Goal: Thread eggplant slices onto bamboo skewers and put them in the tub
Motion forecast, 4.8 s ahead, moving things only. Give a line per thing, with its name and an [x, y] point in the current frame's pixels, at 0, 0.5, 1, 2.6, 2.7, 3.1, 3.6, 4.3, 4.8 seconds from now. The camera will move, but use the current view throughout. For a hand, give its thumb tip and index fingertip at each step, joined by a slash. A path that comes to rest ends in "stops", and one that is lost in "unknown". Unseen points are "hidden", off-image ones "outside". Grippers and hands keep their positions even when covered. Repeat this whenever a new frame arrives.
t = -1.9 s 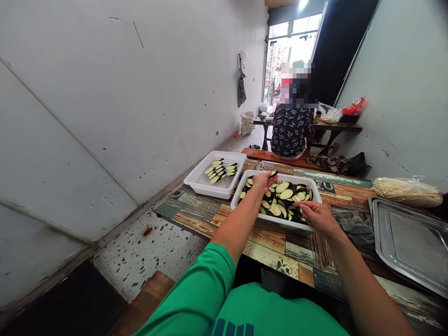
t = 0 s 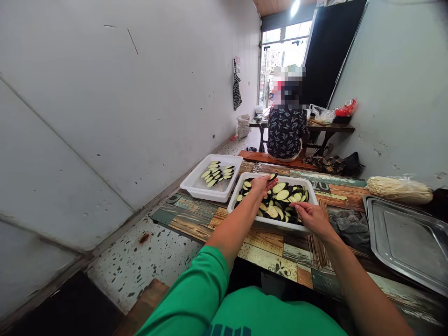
bamboo skewer with eggplant slices: [282, 193] [283, 193] [298, 183] hidden hidden [281, 190] [281, 191] [281, 189] [283, 185]
eggplant slice: [273, 176] [276, 177] [295, 172] hidden hidden [275, 181] [275, 181] [276, 182] [280, 180]
left hand: [273, 176]/[270, 174] [277, 177]/[274, 176] [276, 179]/[278, 178] [273, 176]/[275, 174] [275, 177]/[274, 172] [269, 172]/[267, 171] [269, 172]/[267, 170] [275, 175]/[271, 174] [283, 176]/[286, 178]
right hand: [293, 205]/[288, 207] [294, 204]/[288, 206] [302, 198]/[297, 200] unknown

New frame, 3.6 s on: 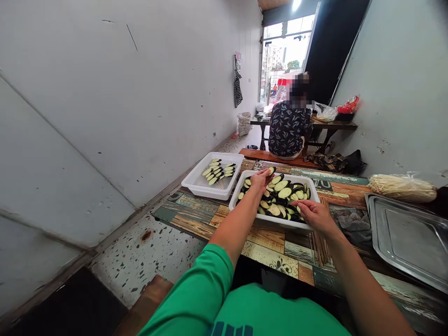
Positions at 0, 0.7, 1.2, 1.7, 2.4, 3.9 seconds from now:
bamboo skewer with eggplant slices: [282, 189] [283, 187] [285, 183] [284, 186] [291, 181] [284, 189]
eggplant slice: [277, 179] [278, 179] [281, 177] [281, 176] [289, 171] [280, 180]
eggplant slice: [271, 171] [275, 174] [277, 169] [278, 172] [286, 166] [276, 170]
left hand: [271, 169]/[269, 168] [276, 172]/[272, 172] [285, 174]/[287, 176] [290, 182]/[289, 182] [297, 188]/[297, 189] [276, 168]/[277, 169]

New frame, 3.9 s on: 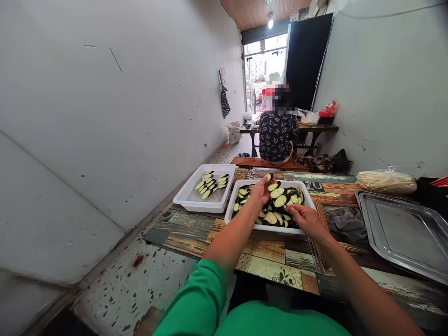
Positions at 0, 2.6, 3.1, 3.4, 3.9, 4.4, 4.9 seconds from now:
bamboo skewer with eggplant slices: [278, 195] [206, 187] stops
bamboo skewer with eggplant slices: hidden hidden hidden hidden hidden [340, 214] [302, 192]
right hand: [290, 208]/[285, 212] [268, 182]/[272, 187] [328, 237]/[333, 242] [335, 234]/[335, 243] [334, 231]/[334, 239] [341, 223]/[341, 223] [306, 206]/[304, 202]

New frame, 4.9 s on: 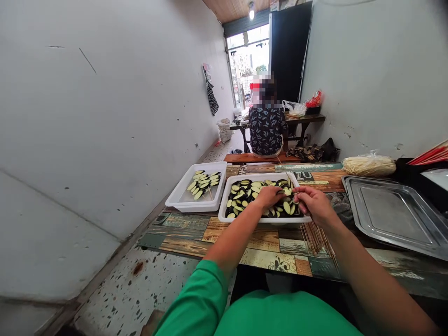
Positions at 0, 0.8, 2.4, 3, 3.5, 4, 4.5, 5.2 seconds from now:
bamboo skewer with eggplant slices: [290, 182] [273, 188] [271, 189] [273, 188] [274, 188] [279, 189] stops
eggplant slice: hidden [260, 177] [258, 175] [261, 176] [265, 178] [274, 181] [280, 186] [279, 187]
left hand: [282, 196]/[283, 195] [261, 175]/[257, 174] [257, 173]/[254, 174] [262, 172]/[258, 174] [266, 174]/[262, 175] [275, 177]/[270, 179] [271, 183]/[272, 186] [261, 199]/[263, 198]
right hand: [294, 195]/[293, 191] [282, 198]/[277, 192] [280, 199]/[275, 194] [280, 198]/[276, 193] [279, 198]/[277, 193] [280, 194]/[282, 196] stops

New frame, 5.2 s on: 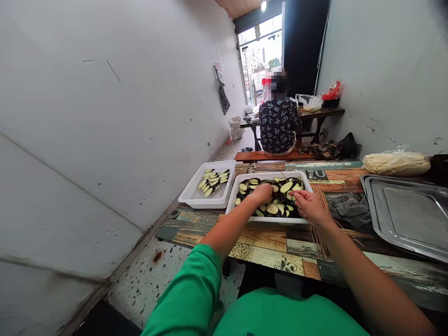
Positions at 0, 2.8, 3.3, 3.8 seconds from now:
left hand: [269, 199]/[271, 197] [275, 178]/[277, 180] [277, 200]/[281, 197] [277, 188]/[277, 185]

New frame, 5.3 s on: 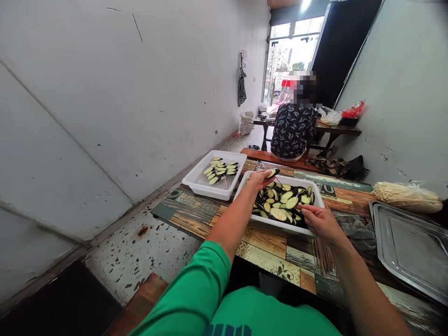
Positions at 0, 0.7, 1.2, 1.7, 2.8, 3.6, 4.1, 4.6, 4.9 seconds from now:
bamboo skewer with eggplant slices: hidden [290, 199] [291, 199] [291, 197] [290, 198] [297, 194] [308, 192] [294, 195] [290, 197]
eggplant slice: hidden [292, 202] [293, 201] [291, 198] [292, 201] [298, 196] [308, 193] [296, 199] [292, 201]
eggplant slice: [272, 173] [275, 177] [283, 182] [283, 176] [281, 176] [290, 181] [306, 179] [288, 186] [283, 189]
left hand: [273, 171]/[269, 170] [277, 174]/[273, 172] [285, 180]/[281, 179] [283, 173]/[280, 175] [280, 173]/[281, 174] [292, 175]/[291, 179] [278, 200]/[274, 192] [278, 175]/[274, 173] [269, 172]/[269, 171]

